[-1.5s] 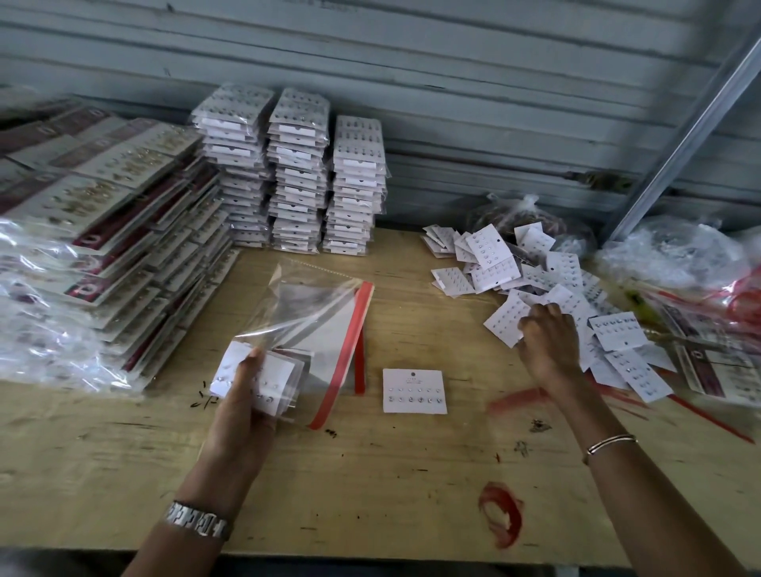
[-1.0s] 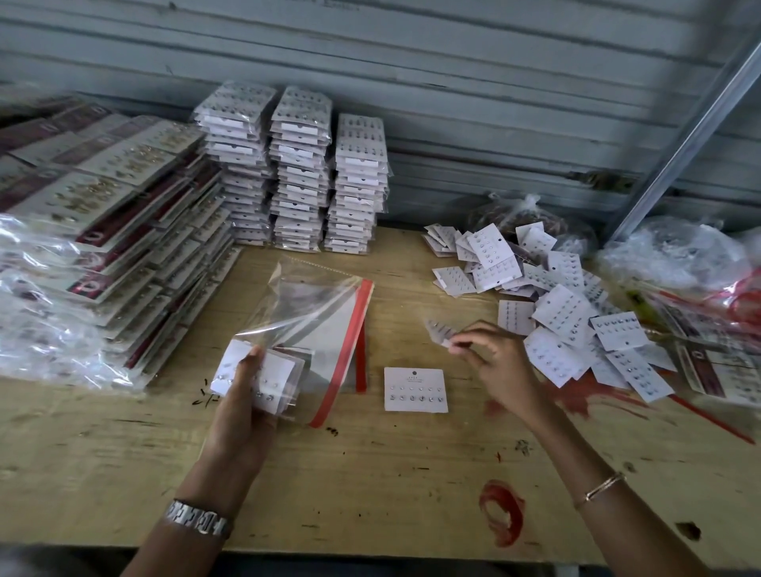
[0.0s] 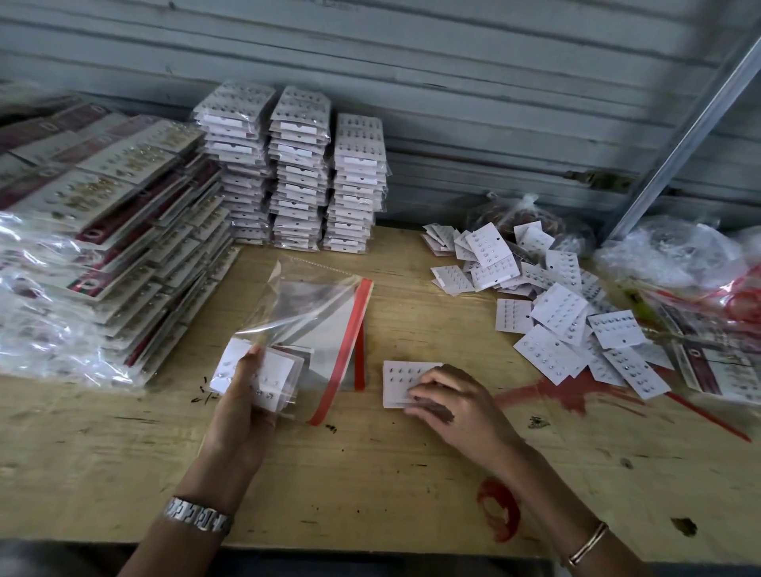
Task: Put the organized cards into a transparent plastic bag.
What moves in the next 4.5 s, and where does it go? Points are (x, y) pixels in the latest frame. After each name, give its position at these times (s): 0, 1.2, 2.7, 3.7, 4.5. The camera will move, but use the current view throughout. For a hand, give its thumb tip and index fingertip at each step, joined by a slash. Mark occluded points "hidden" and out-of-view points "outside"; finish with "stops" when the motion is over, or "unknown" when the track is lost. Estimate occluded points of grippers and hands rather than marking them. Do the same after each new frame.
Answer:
stack of white earring cards: (408, 388) (408, 388) (419, 394) (426, 398) (412, 414)
white earring card: (548, 353) (456, 359) (419, 399) hidden hidden
right hand: (409, 405)/(408, 390) (454, 386)/(461, 324) (413, 404)/(413, 373) (423, 411)/(413, 376) (434, 405)/(413, 407)

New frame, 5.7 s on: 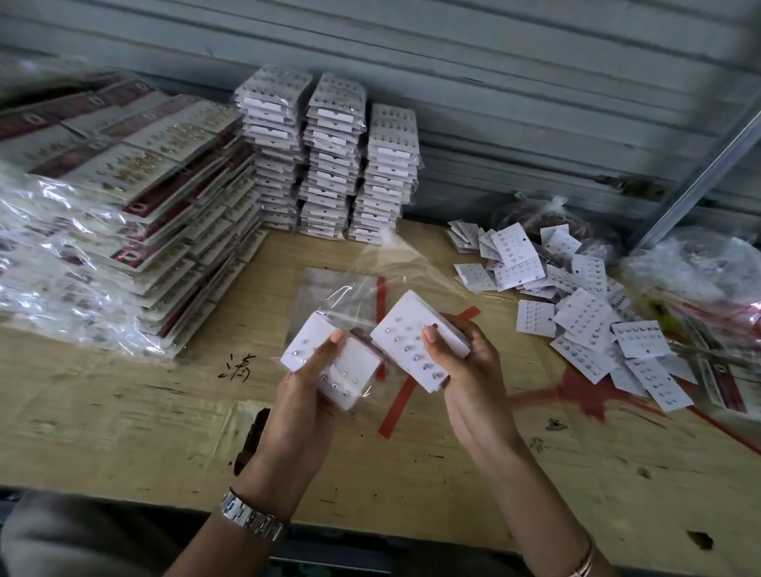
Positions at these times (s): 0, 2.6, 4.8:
clear plastic bag with red strip, holding cards: (363, 345) (425, 380) (445, 392)
stack of white earring cards: (419, 340) (491, 388) (476, 391)
left hand: (345, 337)/(356, 331) (430, 404)/(432, 340) (433, 418)/(413, 349)
right hand: (424, 332)/(428, 317) (450, 353)/(501, 324) (467, 392)/(532, 336)

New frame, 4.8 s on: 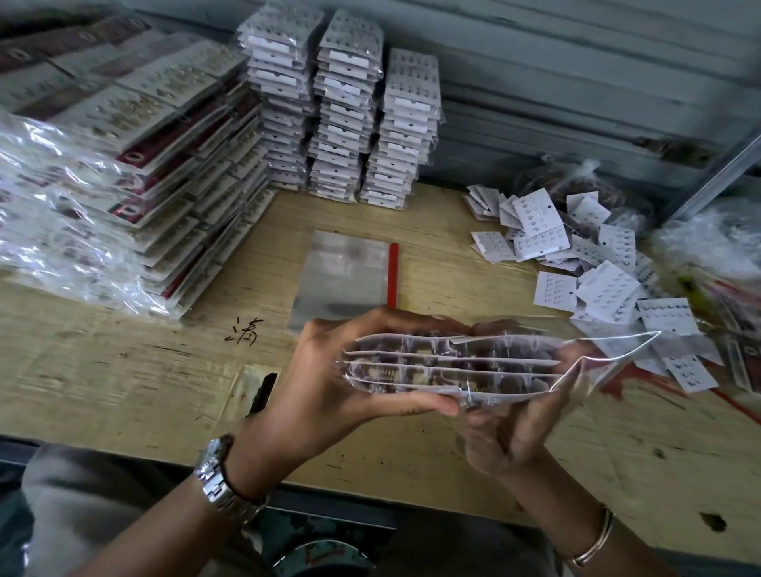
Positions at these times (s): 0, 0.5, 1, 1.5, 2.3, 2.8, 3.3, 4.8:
clear plastic bag with red strip, holding cards: (464, 366) (448, 361) (434, 356) (418, 361) (411, 370) (410, 372) (403, 374) (396, 392)
stack of white earring cards: (499, 366) (479, 354) (461, 344) (428, 325) (415, 329) (408, 339) (401, 340) (392, 367)

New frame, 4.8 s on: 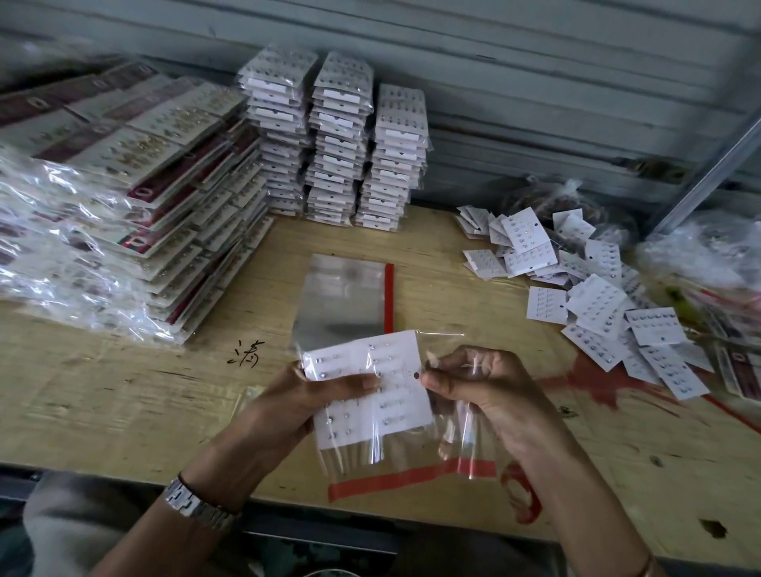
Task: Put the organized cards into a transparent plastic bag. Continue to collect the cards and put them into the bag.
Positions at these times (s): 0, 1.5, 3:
clear plastic bag with red strip, holding cards: (395, 407) (395, 418) (309, 343)
stack of white earring cards: (390, 383) (386, 405) hidden
stack of white earring cards: (547, 305) (547, 305) (480, 312)
left hand: (378, 386)/(381, 361) (420, 359)/(405, 364) (299, 323)/(329, 331)
right hand: (426, 389)/(429, 375) (420, 375)/(426, 360) (503, 326)/(507, 319)

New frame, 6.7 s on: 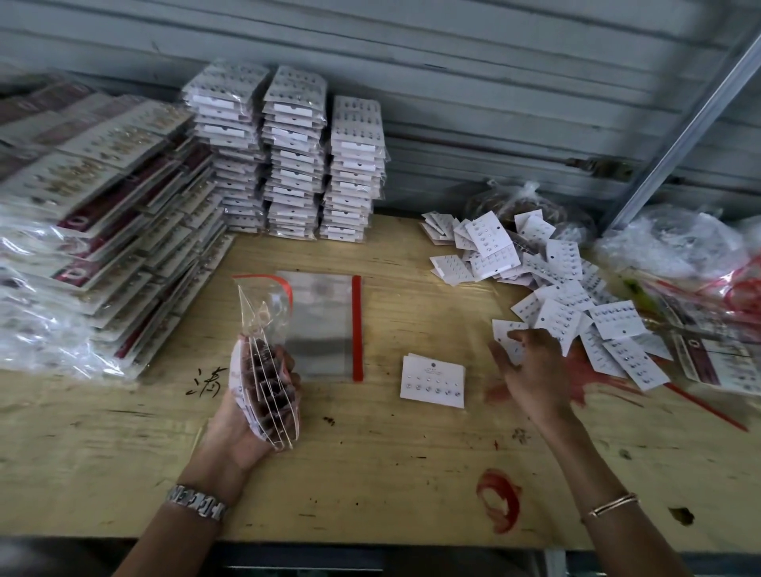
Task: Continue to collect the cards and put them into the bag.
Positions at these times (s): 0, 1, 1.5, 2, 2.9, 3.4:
white earring card: (510, 338) (436, 362) (431, 374) stops
white earring card: (556, 324) (556, 324) (556, 324) (556, 324) (555, 330) (520, 322)
left hand: (289, 352)/(287, 363) (276, 350)/(284, 359) (256, 375)/(278, 374) (274, 362)/(277, 373) (256, 347)/(277, 357) (262, 342)/(282, 355)
right hand: (492, 344)/(511, 337) (448, 389)/(448, 379) (438, 403)/(439, 394) (477, 369)/(475, 355) (573, 346)/(532, 307) (511, 350)/(516, 294)

